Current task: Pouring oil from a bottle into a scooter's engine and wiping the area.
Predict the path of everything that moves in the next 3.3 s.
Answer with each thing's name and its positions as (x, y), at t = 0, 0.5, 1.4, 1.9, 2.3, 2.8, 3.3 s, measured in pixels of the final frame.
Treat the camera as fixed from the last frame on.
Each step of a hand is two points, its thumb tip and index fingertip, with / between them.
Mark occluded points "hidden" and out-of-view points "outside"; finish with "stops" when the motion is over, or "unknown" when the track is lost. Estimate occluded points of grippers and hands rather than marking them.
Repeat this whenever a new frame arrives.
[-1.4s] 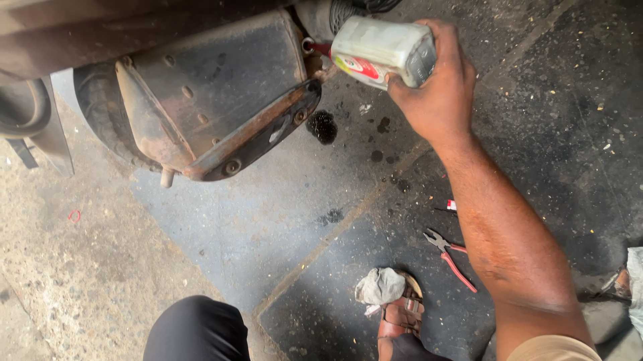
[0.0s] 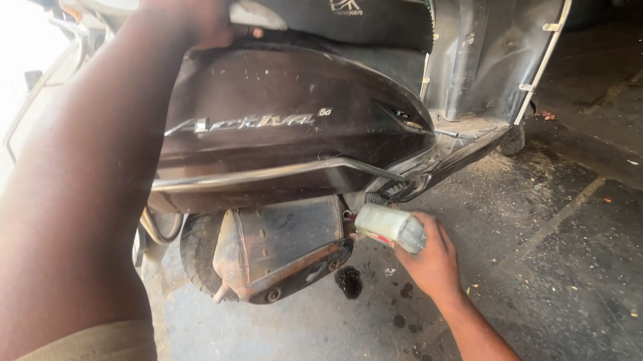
left hand: (248, 34)/(228, 11) (248, 36)/(221, 27) (259, 39)/outside unknown
right hand: (396, 244)/(414, 214) (400, 240)/(417, 210) (403, 239)/(423, 210) (400, 239)/(422, 212) (402, 238)/(424, 213) stops

